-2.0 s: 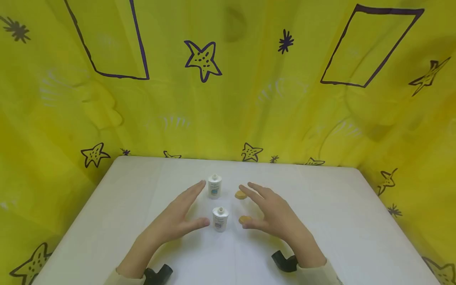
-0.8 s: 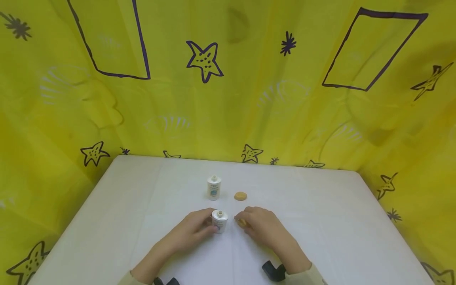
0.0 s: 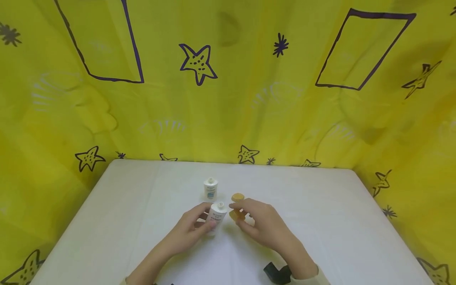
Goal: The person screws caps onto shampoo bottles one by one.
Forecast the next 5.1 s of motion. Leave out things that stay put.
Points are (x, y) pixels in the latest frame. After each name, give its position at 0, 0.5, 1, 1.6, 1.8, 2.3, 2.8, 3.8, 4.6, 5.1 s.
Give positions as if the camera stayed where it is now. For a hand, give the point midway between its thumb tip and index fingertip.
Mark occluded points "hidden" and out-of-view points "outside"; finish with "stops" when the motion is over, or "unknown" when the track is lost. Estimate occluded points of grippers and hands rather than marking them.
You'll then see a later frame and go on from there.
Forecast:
small white shampoo bottle with purple label: (216, 217) (222, 222) (222, 226) (221, 225) (220, 223) (221, 227) (219, 224) (218, 223) (218, 240) (221, 229)
yellow bottle cap: (237, 215) (238, 210) (233, 214) (231, 214) (230, 214) (233, 220) (229, 214) (227, 213) (230, 227) (233, 221)
left hand: (222, 217) (227, 224) (227, 226) (226, 226) (226, 225) (227, 229) (225, 224) (225, 223) (226, 239) (226, 233)
right hand: (237, 216) (240, 212) (236, 217) (237, 219) (238, 217) (238, 228) (238, 222) (236, 222) (233, 229) (234, 224)

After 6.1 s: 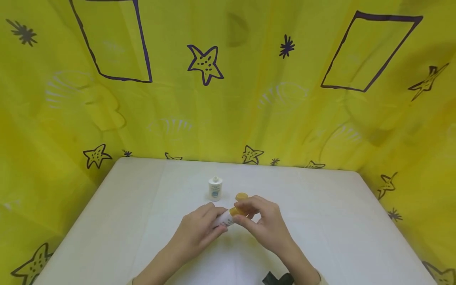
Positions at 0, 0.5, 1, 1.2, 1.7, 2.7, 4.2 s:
small white shampoo bottle with purple label: (224, 219) (216, 210) (219, 218) stops
yellow bottle cap: (237, 212) (224, 201) (221, 206) stops
yellow bottle cap: (242, 196) (242, 196) (242, 196) (242, 196) (241, 196) (241, 196) (233, 181)
left hand: (230, 222) (222, 210) (222, 214) (222, 214) (217, 207) (217, 191) (220, 189)
right hand: (237, 213) (228, 203) (226, 214) (226, 214) (235, 208) (238, 196) (237, 182)

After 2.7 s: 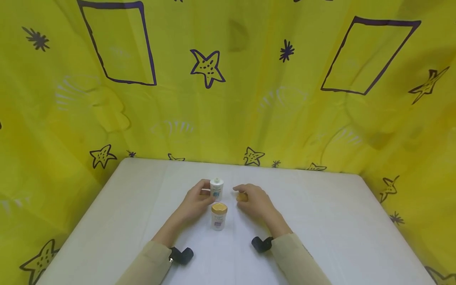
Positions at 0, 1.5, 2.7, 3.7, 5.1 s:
yellow bottle cap: (242, 196) (233, 181) (229, 183) (228, 182) (229, 186)
right hand: (239, 197) (237, 182) (233, 186) (235, 187) (233, 190)

